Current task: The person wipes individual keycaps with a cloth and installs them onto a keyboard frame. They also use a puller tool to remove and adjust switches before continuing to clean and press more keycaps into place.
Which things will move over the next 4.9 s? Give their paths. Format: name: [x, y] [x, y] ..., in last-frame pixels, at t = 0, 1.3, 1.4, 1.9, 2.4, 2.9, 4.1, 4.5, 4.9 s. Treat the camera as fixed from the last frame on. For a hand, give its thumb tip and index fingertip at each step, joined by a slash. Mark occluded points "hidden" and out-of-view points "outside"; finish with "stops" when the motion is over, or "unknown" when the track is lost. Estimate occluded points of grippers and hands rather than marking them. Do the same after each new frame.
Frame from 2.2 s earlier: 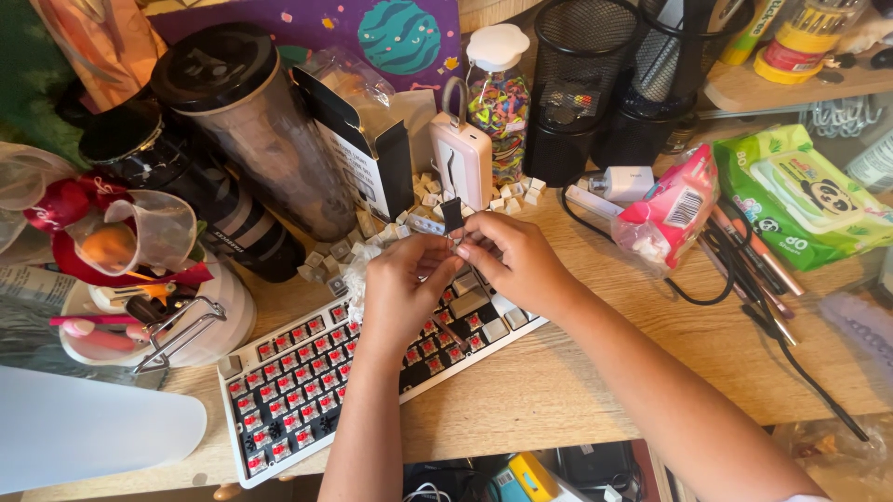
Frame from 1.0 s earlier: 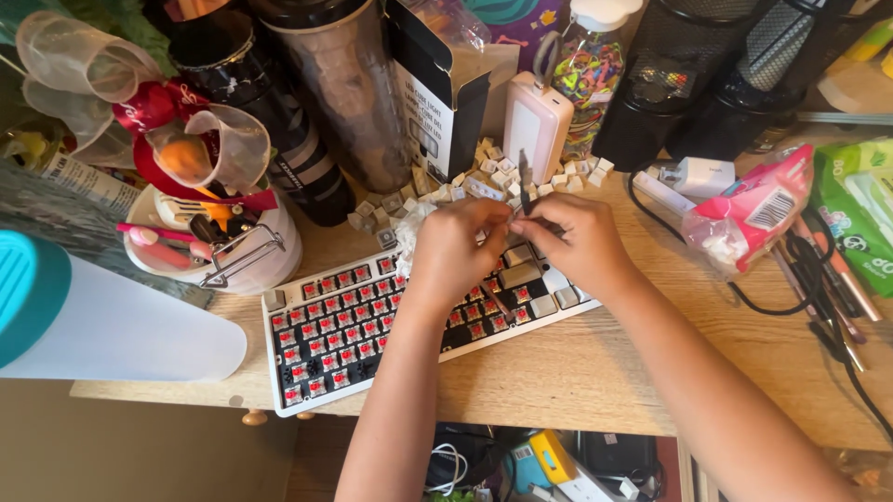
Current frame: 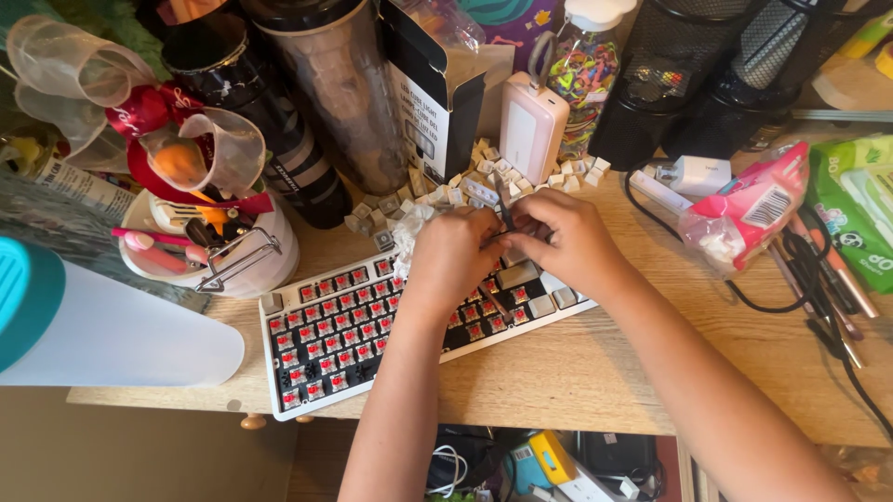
left hand: [508, 244]/[491, 235] [505, 240]/[495, 232] [503, 239]/[494, 230] [502, 244]/[497, 224] [501, 245]/[487, 240] [502, 243]/[491, 236] [502, 236]/[491, 233] [502, 230]/[493, 231] [505, 228]/[496, 217]
right hand: [507, 243]/[516, 221] [504, 241]/[515, 219] [501, 239]/[515, 214] [503, 232]/[512, 214] [499, 245]/[512, 217] [499, 240]/[510, 217] [502, 232]/[514, 206] [503, 227]/[515, 200] [499, 224]/[511, 208]

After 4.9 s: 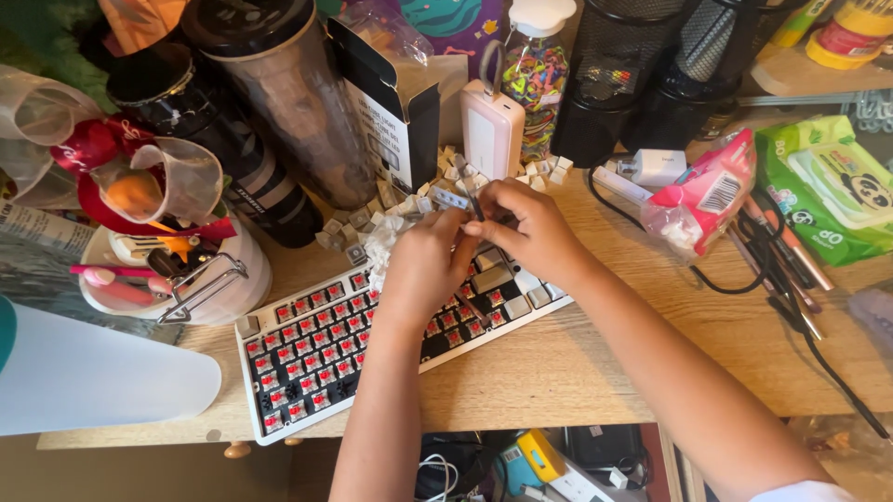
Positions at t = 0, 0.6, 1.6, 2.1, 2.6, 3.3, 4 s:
black-handled keycap puller: [477, 209] [505, 173] [504, 204] [497, 206] [502, 205] [511, 185] [499, 205]
left hand: [475, 234]/[466, 224] [466, 245]/[468, 226] [467, 256]/[460, 223] [479, 265]/[466, 235] [476, 260]/[468, 229] [474, 249]/[461, 233] [419, 203]/[433, 181]
right hand: [469, 230]/[481, 214] [488, 204]/[492, 195] [483, 237]/[486, 211] [478, 236]/[490, 217] [484, 241]/[484, 221] [483, 218]/[488, 204] [516, 217]/[518, 206]

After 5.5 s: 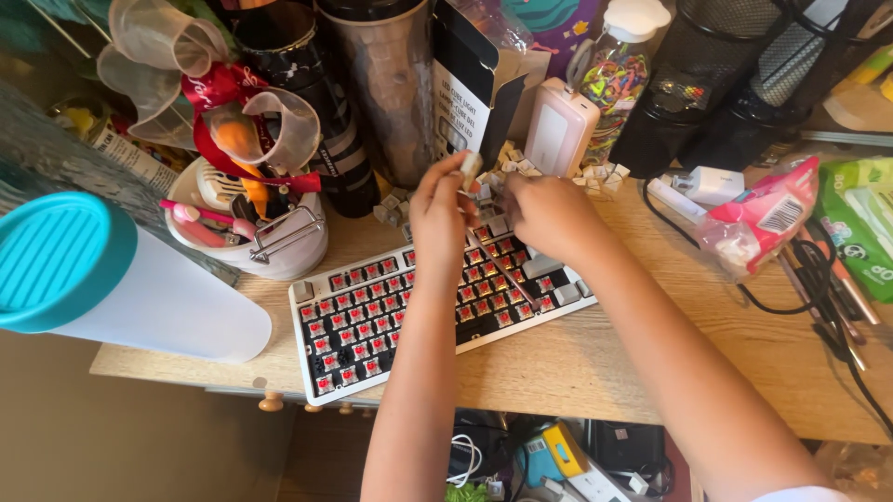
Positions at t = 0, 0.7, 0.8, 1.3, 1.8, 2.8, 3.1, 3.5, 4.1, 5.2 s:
wide beige keycap: [472, 166] [448, 160] [456, 162] [509, 174] [503, 192] hidden hidden [507, 186] [522, 200] [505, 178]
crumpled white wipe: hidden hidden hidden [537, 171] [528, 192] [513, 189] [514, 189] [541, 174] [550, 186] [562, 170]
left hand: [454, 176]/[468, 154] [445, 174]/[443, 154] [453, 175]/[450, 159] [519, 186]/[517, 146] [489, 172]/[506, 181] [487, 181]/[512, 189] [488, 184]/[515, 185] [528, 182]/[527, 179] [539, 212]/[534, 198] [521, 175]/[521, 166]
right hand: [511, 205]/[516, 198] [481, 222]/[466, 192] [469, 222]/[461, 215] [560, 165]/[552, 155] [529, 193]/[529, 176] [516, 194]/[517, 183] [509, 196]/[513, 184] [544, 188]/[542, 171] [554, 197]/[544, 175] [564, 175]/[575, 159]

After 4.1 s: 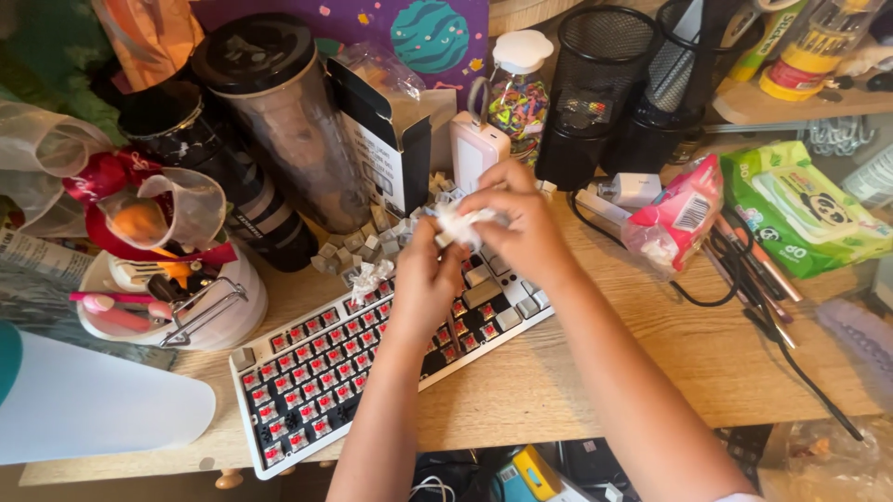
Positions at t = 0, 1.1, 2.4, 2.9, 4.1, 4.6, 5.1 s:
wide beige keycap: [445, 237] [421, 220] [458, 241] hidden hidden [439, 242] [454, 250]
crumpled white wipe: [462, 223] [474, 206] [468, 216] [464, 240] [445, 239] [471, 205] [453, 232]
left hand: [463, 246]/[456, 234] [435, 216]/[436, 206] [473, 254]/[461, 231] [458, 250]/[451, 250] [454, 246]/[442, 246] [452, 241]/[429, 229] [457, 248]/[443, 247]
right hand: [473, 230]/[458, 212] [480, 208]/[486, 193] [463, 228]/[462, 215] [463, 251]/[455, 242] [457, 255]/[447, 249] [473, 217]/[470, 187] [457, 239]/[455, 227]

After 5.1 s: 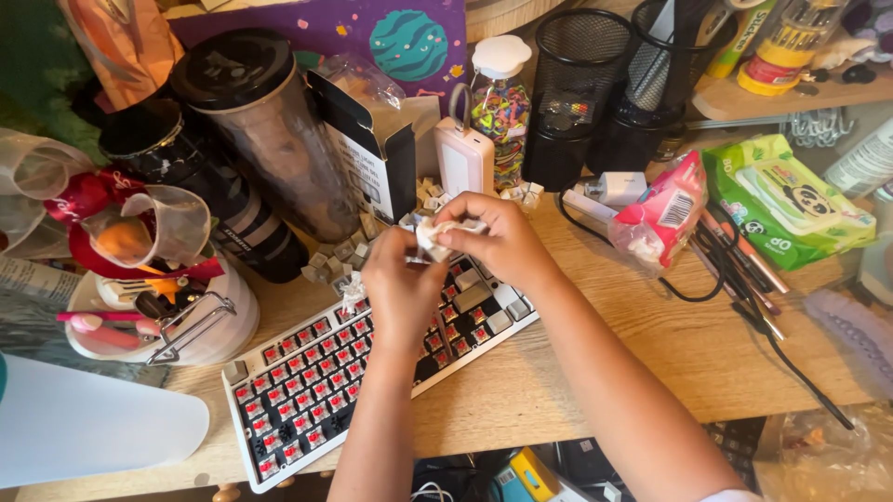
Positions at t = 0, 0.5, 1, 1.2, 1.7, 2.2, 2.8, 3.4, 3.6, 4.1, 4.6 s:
wide beige keycap: [437, 251] hidden hidden hidden hidden hidden hidden [436, 222] [423, 218] [419, 234] hidden
crumpled white wipe: [435, 233] [427, 241] [424, 251] [431, 231] [424, 253] [427, 250] [436, 225] [451, 203] [452, 199] [438, 214] [435, 239]
left hand: [440, 248]/[426, 248] [436, 257]/[424, 248] [432, 249]/[420, 245] [436, 249]/[425, 248] [429, 248]/[418, 250] [428, 246]/[423, 250] [439, 242]/[428, 242] [435, 234]/[430, 228] [423, 226]/[420, 222] [434, 239]/[420, 213] [435, 250]/[429, 222]
right hand: [440, 240]/[437, 228] [438, 248]/[436, 235] [428, 266]/[422, 250] [435, 239]/[432, 225] [431, 267]/[423, 249] [425, 263]/[422, 250] [443, 234]/[441, 222] [457, 205]/[453, 200] [460, 205]/[460, 196] [447, 226]/[440, 217] [447, 239]/[436, 232]

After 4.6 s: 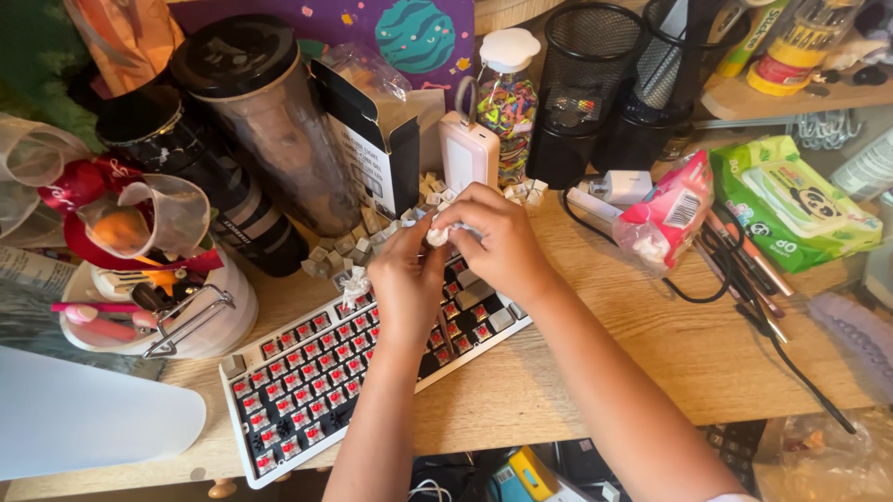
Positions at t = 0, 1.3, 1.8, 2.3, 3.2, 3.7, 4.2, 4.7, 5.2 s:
wide beige keycap: hidden [427, 220] [430, 223] [432, 225] [435, 229] [436, 237] [431, 230] [432, 232] [424, 224]
crumpled white wipe: [440, 233] [460, 201] [459, 208] [444, 235] [473, 202] [463, 226] [449, 245] [453, 246] [478, 189]
left hand: [438, 244]/[432, 215] [436, 226]/[417, 194] [439, 229]/[424, 213] [436, 238]/[427, 229] [440, 234]/[429, 227] [433, 239]/[428, 226] [423, 242]/[421, 224] [425, 242]/[423, 226] [433, 232]/[422, 217]
right hand: [451, 233]/[440, 225] [468, 207]/[455, 190] [470, 208]/[456, 196] [451, 236]/[432, 232] [479, 202]/[464, 190] [463, 217]/[448, 216] [437, 247]/[430, 247] [447, 243]/[433, 248] [476, 199]/[475, 184]

